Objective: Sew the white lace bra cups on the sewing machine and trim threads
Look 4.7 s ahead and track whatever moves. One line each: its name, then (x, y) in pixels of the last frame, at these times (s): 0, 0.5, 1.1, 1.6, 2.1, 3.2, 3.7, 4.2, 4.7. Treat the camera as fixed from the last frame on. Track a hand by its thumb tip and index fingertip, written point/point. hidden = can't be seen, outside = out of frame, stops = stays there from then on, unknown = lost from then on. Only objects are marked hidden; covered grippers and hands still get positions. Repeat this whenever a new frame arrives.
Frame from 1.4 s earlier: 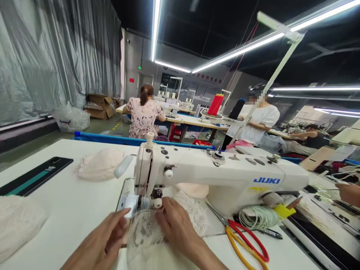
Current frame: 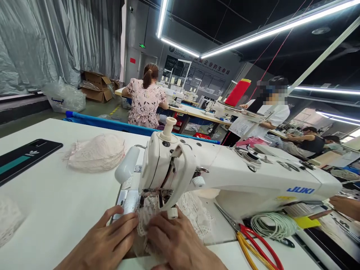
white lace bra cup: (174, 214) (178, 213) (180, 214) (177, 212) (180, 214) (183, 215) (187, 211) (186, 211) (183, 211)
left hand: (129, 236)/(139, 234) (131, 236)/(145, 229) (131, 235)/(137, 237) (133, 237)/(141, 238) (133, 239)/(141, 245) (131, 238)/(146, 236) (137, 224)/(145, 227) (136, 223)/(144, 217) (134, 221)/(142, 214)
right hand: outside/(149, 235) (145, 244)/(145, 244) (143, 247)/(152, 248) (141, 251)/(154, 252) (138, 256)/(153, 259) (146, 249)/(154, 260) outside/(146, 219) (137, 256)/(146, 223) (146, 231)/(145, 231)

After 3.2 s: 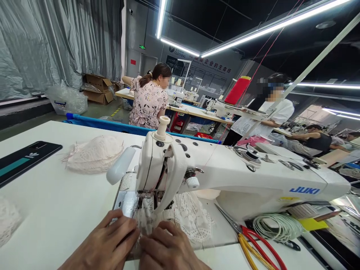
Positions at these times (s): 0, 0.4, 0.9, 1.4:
left hand: (127, 240)/(143, 238) (133, 226)/(142, 229) (134, 224)/(142, 218) (131, 223)/(139, 215)
right hand: (142, 251)/(150, 263) outside/(143, 220) (133, 259)/(143, 225) (143, 233)/(142, 233)

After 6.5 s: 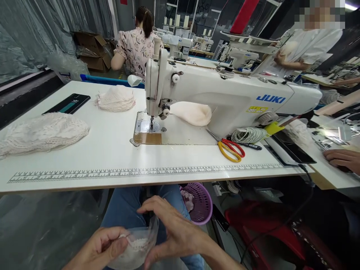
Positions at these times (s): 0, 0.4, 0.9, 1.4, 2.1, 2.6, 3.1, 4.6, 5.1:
white lace bra cup: (134, 246) (130, 246) (128, 259) outside (123, 265) (118, 225) (125, 249) (124, 262) (124, 265)
left hand: (132, 233)/(132, 256) (126, 244)/(130, 249) (125, 253)/outside outside (118, 268)/outside (106, 223)/(114, 225) (125, 239)/(115, 255) (118, 265)/outside outside
right hand: outside/(138, 217) (136, 253)/(142, 245) (138, 260)/(141, 253) (149, 268)/(144, 264) (144, 248)/(143, 246) (117, 236)/(116, 241) (131, 251)/(133, 246) outside/(132, 254) (133, 264)/(139, 252)

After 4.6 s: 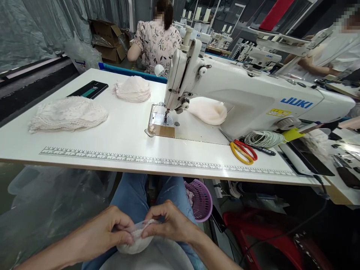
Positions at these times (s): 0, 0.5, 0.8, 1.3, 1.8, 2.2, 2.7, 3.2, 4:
white lace bra cup: (137, 238) (137, 241) (140, 238) (142, 237) (143, 240) (142, 241) (147, 237) (155, 234) (167, 228)
left hand: (131, 241)/(127, 252) (127, 244)/(133, 251) (126, 243)/(129, 249) (139, 243)/(129, 244) (145, 242)/(137, 245) (142, 241)/(128, 244) (153, 233)/(139, 240) unknown
right hand: (141, 244)/(143, 234) (147, 241)/(150, 233) (153, 232)/(157, 229) (139, 240)/(147, 234) (144, 242)/(147, 236) (143, 248)/(147, 235) (147, 238)/(151, 232) (226, 184)/(221, 188) (174, 224)/(176, 222)

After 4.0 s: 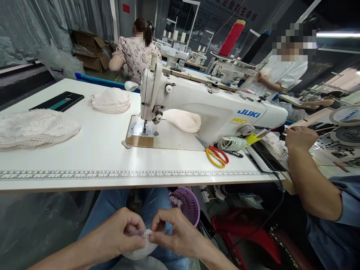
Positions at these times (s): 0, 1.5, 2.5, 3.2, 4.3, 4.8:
white lace bra cup: (141, 246) hidden (132, 266) (133, 263) (133, 252) (110, 161)
red and yellow scissors: (214, 154) (213, 158) (172, 255) (171, 257) (198, 191) (199, 163)
right hand: (148, 239)/(152, 237) (212, 157)/(213, 154) outside/(170, 249) outside/(175, 258) (192, 193)/(195, 189) (132, 199)/(133, 197)

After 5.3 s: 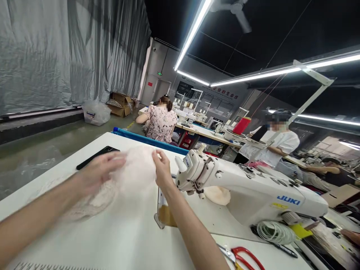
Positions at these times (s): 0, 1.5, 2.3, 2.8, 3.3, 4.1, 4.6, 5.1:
white lace bra cup: (138, 167) (143, 156) stops
white lace bra cup: (90, 199) (72, 193) (84, 193) (85, 210) outside outside outside outside
left hand: (130, 158)/(130, 158) (93, 181)/(84, 193) (96, 180)/(83, 191) (102, 210)/(104, 196) unknown
right hand: (153, 149)/(149, 152) (109, 190)/(110, 188) (111, 178)/(120, 190) (109, 183)/(105, 200) outside outside outside outside

